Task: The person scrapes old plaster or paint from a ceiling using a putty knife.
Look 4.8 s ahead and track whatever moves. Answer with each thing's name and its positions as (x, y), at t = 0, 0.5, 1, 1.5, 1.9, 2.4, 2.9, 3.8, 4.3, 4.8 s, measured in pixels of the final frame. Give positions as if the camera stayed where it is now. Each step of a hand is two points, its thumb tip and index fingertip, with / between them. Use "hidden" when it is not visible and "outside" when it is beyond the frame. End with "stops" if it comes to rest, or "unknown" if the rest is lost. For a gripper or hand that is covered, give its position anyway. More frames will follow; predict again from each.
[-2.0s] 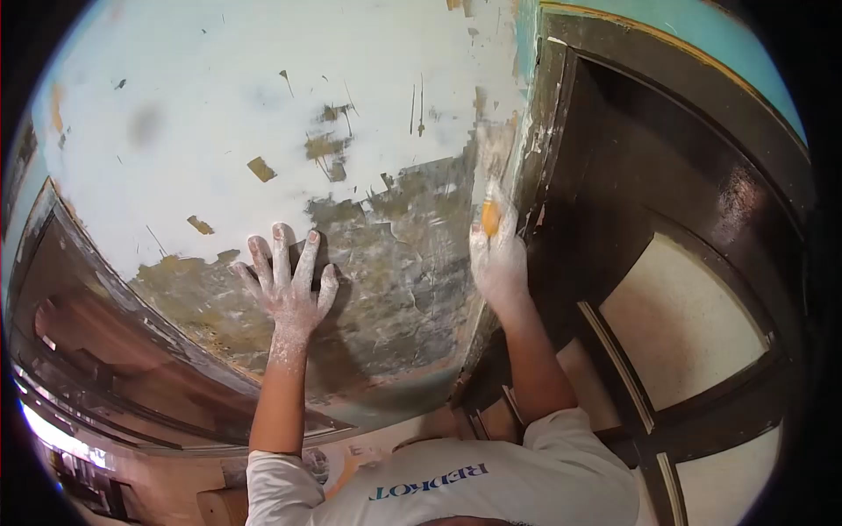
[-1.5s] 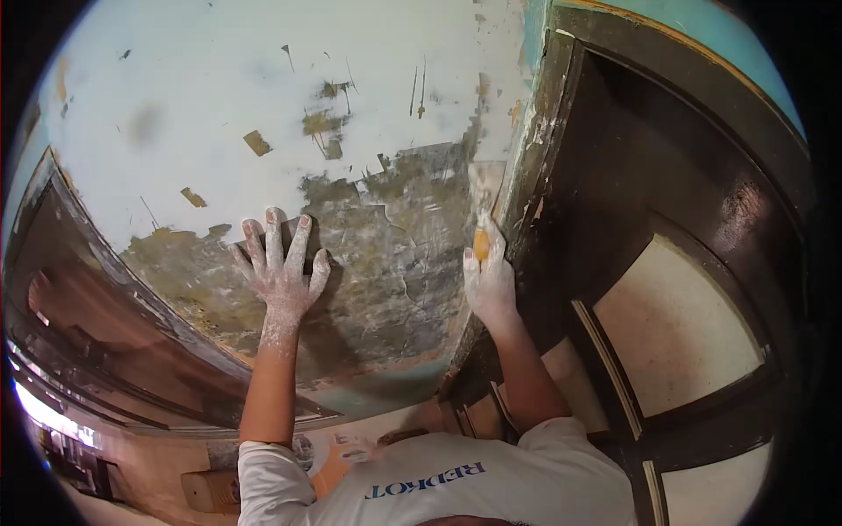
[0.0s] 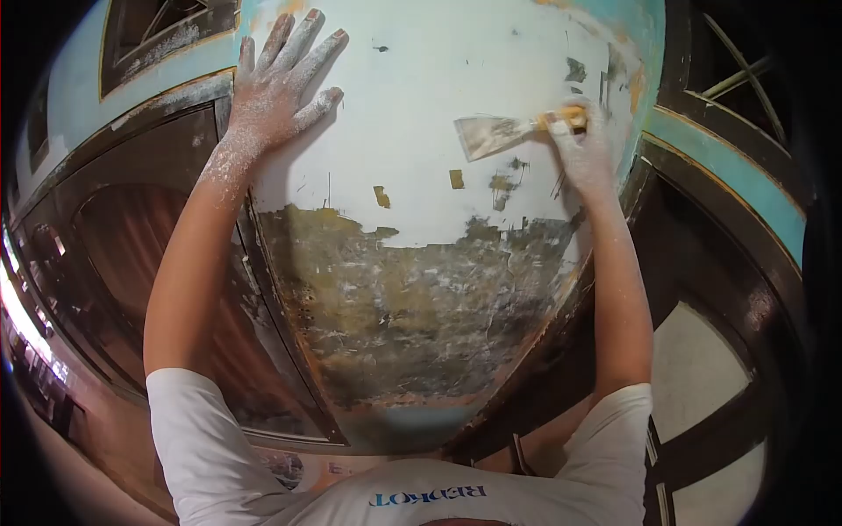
putty knife with orange handle: (518, 129) (454, 167) (460, 134) (403, 131) (418, 47) (380, 35) (309, 66) (255, 172) (280, 207) (455, 316)
right hand: (557, 115)/(574, 105) (476, 146)/(492, 119) (473, 115)/(490, 91) (409, 105)/(419, 75) (433, 21)/(449, 9) outside (331, 17)/(350, 1) (246, 146)/(245, 117) (280, 178)/(276, 156) (458, 331)/(466, 336)

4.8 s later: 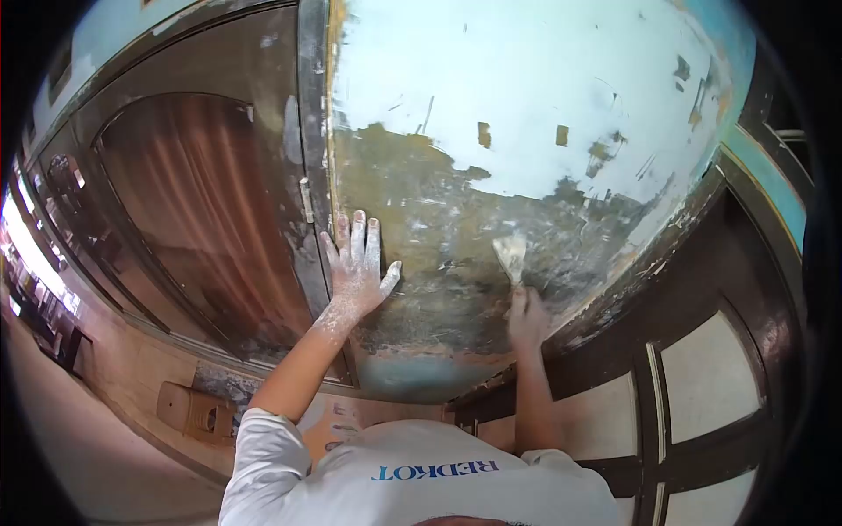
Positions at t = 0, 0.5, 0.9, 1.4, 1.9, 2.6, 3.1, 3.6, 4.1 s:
putty knife with orange handle: (514, 274) (512, 266) (514, 271) (513, 272) (508, 260) (492, 265) (492, 256) (506, 234) (486, 262)
left hand: (396, 264)/(369, 220) (399, 286)/(387, 285) (424, 279)/(415, 268) (424, 264)/(415, 244) (432, 227)/(419, 187) stops
right hand: (516, 290)/(521, 296) (513, 282)/(499, 294) (518, 285)/(504, 296) (515, 284)/(505, 292) (509, 274)/(497, 281) (491, 275)/(479, 291) (494, 269)/(476, 286) (506, 252)/(488, 259) (482, 279)/(468, 290)

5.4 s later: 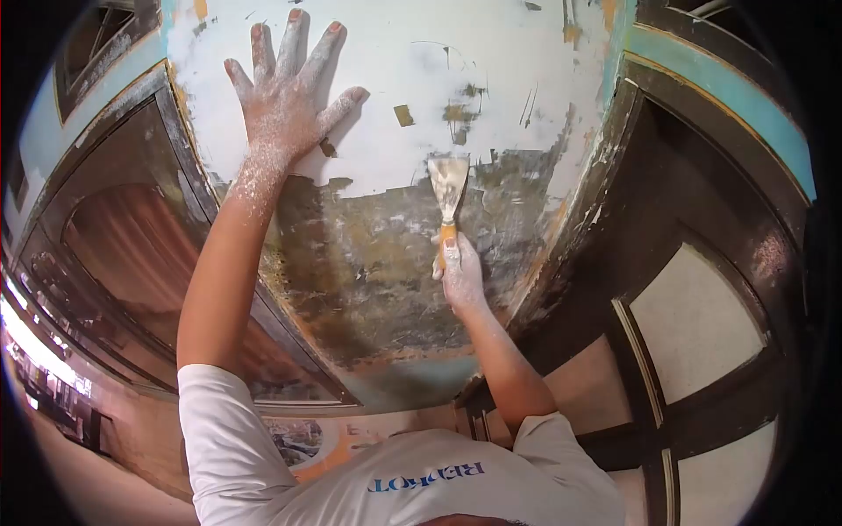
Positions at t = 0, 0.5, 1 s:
putty knife with orange handle: (447, 210) (507, 179) (516, 189)
left hand: (359, 84)/(340, 24) (373, 56)/(364, 0) (424, 65)/(432, 13)
right hand: (445, 236)/(434, 238) (508, 206)/(490, 201) (524, 223)/(527, 201)

